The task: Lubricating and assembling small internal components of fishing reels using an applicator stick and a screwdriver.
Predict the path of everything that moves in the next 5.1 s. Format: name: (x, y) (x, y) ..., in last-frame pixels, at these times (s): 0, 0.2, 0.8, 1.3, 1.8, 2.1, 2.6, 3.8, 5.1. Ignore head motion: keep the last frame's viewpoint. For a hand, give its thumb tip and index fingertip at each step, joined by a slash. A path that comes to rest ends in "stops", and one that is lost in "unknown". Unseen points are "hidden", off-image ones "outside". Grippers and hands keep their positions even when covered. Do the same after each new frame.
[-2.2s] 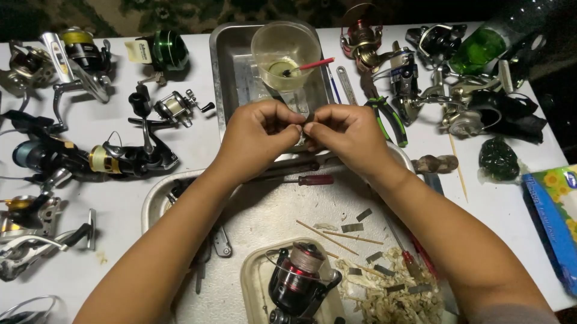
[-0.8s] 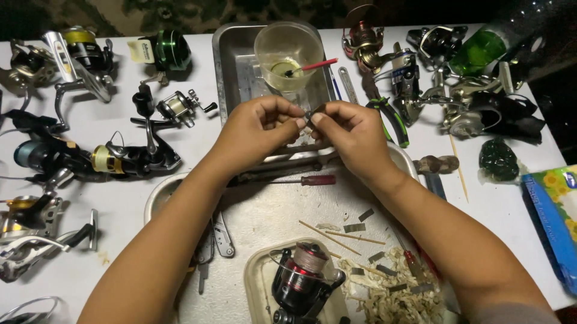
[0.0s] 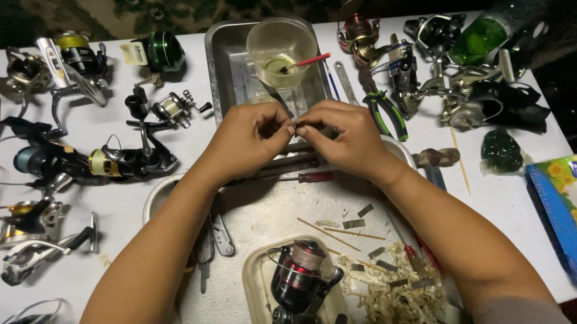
small metal ring-shaped reel part: (293, 127) (290, 138) (298, 118) (294, 130) (292, 125) (293, 125) (295, 125) (288, 115) (278, 103)
small dark sandpaper strip: (298, 124) (296, 136) (306, 108) (297, 128) (302, 116) (305, 109) (309, 96) (351, 210) (351, 210)
wooden applicator stick: (355, 233) (355, 233) (355, 233) (355, 233) (355, 233) (355, 233) (355, 233) (355, 233) (361, 203)
left hand: (290, 129)/(290, 133) (285, 139)/(283, 144) (294, 120)/(299, 118) (290, 130)/(293, 133) (289, 130)/(295, 134) (290, 127)/(297, 132) (289, 127)/(295, 130) (285, 116)/(287, 110) (274, 104)/(273, 96)
right hand: (299, 124)/(294, 125) (298, 133)/(290, 135) (305, 114)/(300, 117) (299, 126)/(296, 128) (299, 122)/(295, 126) (299, 120)/(296, 124) (315, 99)/(308, 93) (375, 216)/(375, 212) (373, 217)/(356, 190)

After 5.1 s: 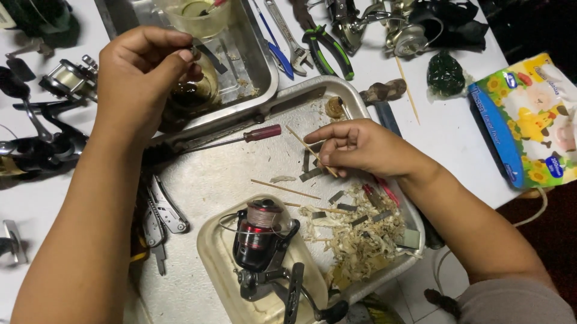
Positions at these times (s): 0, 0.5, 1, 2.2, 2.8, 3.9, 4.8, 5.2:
small metal ring-shaped reel part: (195, 52) (195, 53) (196, 54) (239, 76) (240, 84) (240, 82) (238, 78) (237, 74)
wooden applicator stick: (312, 151) (314, 150) (321, 141) (273, 16) (263, 24) (267, 32) (272, 34) (281, 33)
left hand: (190, 53)/(186, 44) (190, 53)/(186, 44) (192, 54)/(190, 46) (237, 78)/(227, 50) (237, 90)/(227, 54) (234, 89)/(225, 58) (233, 81)/(222, 52) (235, 76)/(221, 49)
right hand: (325, 162)/(305, 139) (326, 166)/(308, 144) (324, 160)/(321, 156) (259, 47)/(267, 25) (255, 57)/(257, 33) (255, 61)/(259, 45) (257, 56)/(266, 44) (264, 52)/(272, 42)

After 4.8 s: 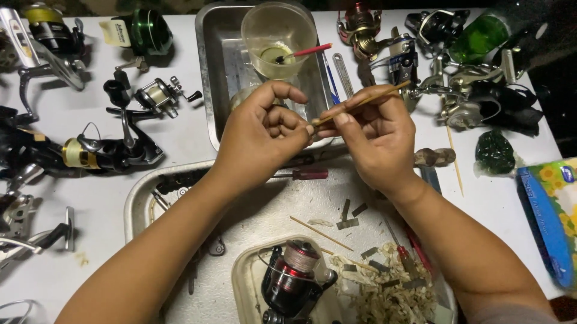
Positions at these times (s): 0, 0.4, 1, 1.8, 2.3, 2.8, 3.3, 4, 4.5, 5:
small metal ring-shaped reel part: (313, 129) (313, 125) (311, 124) (311, 126) (312, 124) (311, 121) (312, 119) (312, 116) stops
wooden applicator stick: (362, 103) (370, 104) (367, 105) (367, 103) (368, 107) (368, 110) (368, 110) (372, 108) (369, 110) (367, 109)
left hand: (308, 130)/(305, 104) (311, 127)/(305, 102) (308, 124)/(299, 102) (306, 126)/(299, 103) (308, 125)/(299, 105) (305, 122)/(297, 105) (307, 120)/(297, 105) (308, 117)/(305, 97) (306, 115)/(303, 94) (305, 118)/(311, 92)
right hand: (338, 115)/(349, 107) (346, 113)/(356, 107) (343, 114)/(355, 107) (343, 113)/(354, 108) (345, 116)/(358, 108) (345, 117)/(357, 113) (346, 116)/(357, 111) (350, 115)/(364, 109) (347, 116)/(361, 111) (344, 114)/(360, 107)

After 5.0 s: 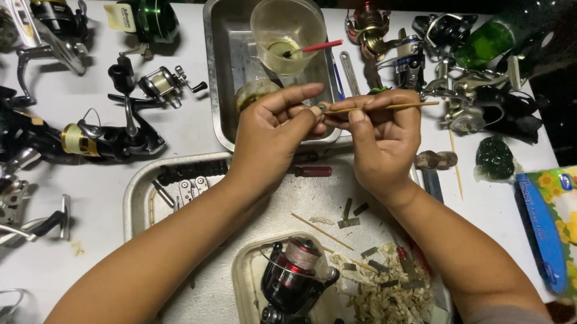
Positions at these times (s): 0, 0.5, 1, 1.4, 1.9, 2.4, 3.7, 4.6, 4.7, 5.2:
left hand: (316, 114)/(323, 88) (320, 113)/(322, 104) (319, 113)/(324, 104) (320, 117)/(324, 108) (320, 116)/(321, 95) (318, 113)/(320, 93) (317, 112)/(319, 88) (317, 112)/(321, 106) stops

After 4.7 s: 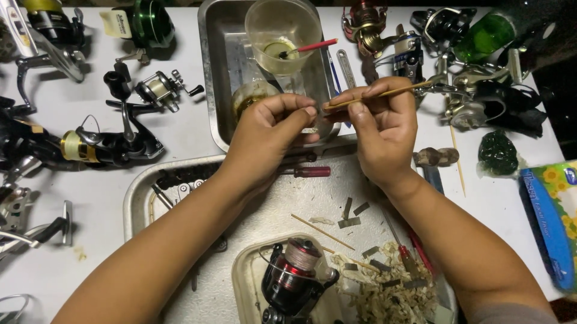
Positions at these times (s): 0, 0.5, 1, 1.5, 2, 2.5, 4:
right hand: (355, 105)/(370, 95) (352, 104)/(366, 96) (349, 106)/(362, 97) (349, 108)/(362, 101) (349, 108)/(363, 101) (349, 108)/(360, 103) (356, 108)/(371, 105)

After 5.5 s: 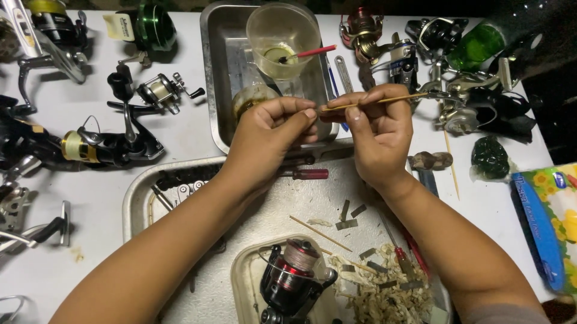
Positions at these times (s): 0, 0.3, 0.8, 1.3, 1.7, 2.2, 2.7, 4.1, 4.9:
small metal ring-shaped reel part: (316, 111) (315, 115) (315, 116) (314, 114) (314, 114) (312, 114) (312, 111) (270, 76) (278, 87)
wooden applicator stick: (374, 103) (369, 104) (369, 106) (368, 105) (370, 105) (365, 109) (367, 107) (376, 77) hidden
left hand: (312, 114)/(315, 106) (307, 117)/(307, 94) (308, 119)/(307, 94) (306, 118)/(305, 97) (308, 116)/(305, 95) (304, 114)/(303, 94) (305, 112)/(304, 89) (266, 76)/(267, 60) (274, 85)/(275, 78)
right hand: (355, 107)/(370, 102) (357, 109)/(369, 105) (354, 111)/(367, 106) (354, 109)/(368, 105) (355, 110)/(369, 106) (350, 114)/(363, 111) (352, 110)/(366, 108) (354, 92)/(359, 79) (394, 267)/(388, 263)

